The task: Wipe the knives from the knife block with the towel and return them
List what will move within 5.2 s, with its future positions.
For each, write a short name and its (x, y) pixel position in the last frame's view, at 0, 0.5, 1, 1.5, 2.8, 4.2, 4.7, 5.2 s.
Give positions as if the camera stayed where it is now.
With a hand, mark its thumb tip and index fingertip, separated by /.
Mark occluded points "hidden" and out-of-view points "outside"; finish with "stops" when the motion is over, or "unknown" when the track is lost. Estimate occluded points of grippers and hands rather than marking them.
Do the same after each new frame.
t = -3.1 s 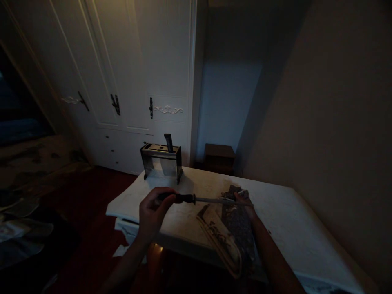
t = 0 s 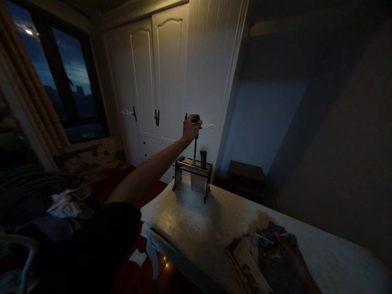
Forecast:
black-handled honing steel: (195, 143) (195, 164) (194, 166) (195, 164) (195, 164) (197, 167) (232, 175) (299, 194)
grey and beige patterned towel: (263, 257) (267, 261) (268, 264) (267, 274) outside outside stops
steel and black knife block: (192, 177) (192, 177) (192, 177) (192, 177) (192, 177) (194, 176) (229, 185) (295, 207)
left hand: (200, 122)/(200, 117) (199, 147)/(199, 143) (197, 153)/(196, 148) (212, 175)/(212, 170) (255, 255)/(257, 255) (179, 165)/(182, 163) (214, 176)/(215, 172) (278, 198)/(270, 187)
right hand: (274, 234)/(278, 236) (273, 234)/(276, 237) (274, 234)/(274, 236) (276, 232)/(275, 232) outside/(362, 287) unknown

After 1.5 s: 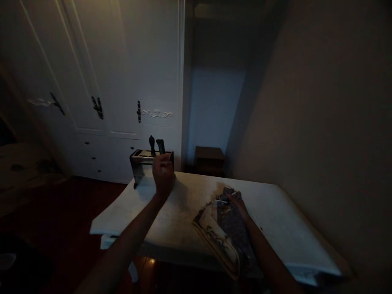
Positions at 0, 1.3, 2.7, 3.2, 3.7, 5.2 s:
black-handled honing steel: (153, 155) (153, 155) (156, 158) (192, 159) (240, 163) (276, 170)
grey and beige patterned towel: (224, 227) (304, 230) stops
steel and black knife block: (151, 168) (151, 168) (154, 168) (190, 169) (239, 173) (272, 180)
left hand: (170, 163)/(169, 157) (215, 218)/(217, 217) (135, 161)/(139, 158) (175, 164)/(176, 160) (227, 169)/(222, 162) (213, 192)/(214, 192)
right hand: (228, 195)/(228, 195) (275, 221)/(274, 209) unknown

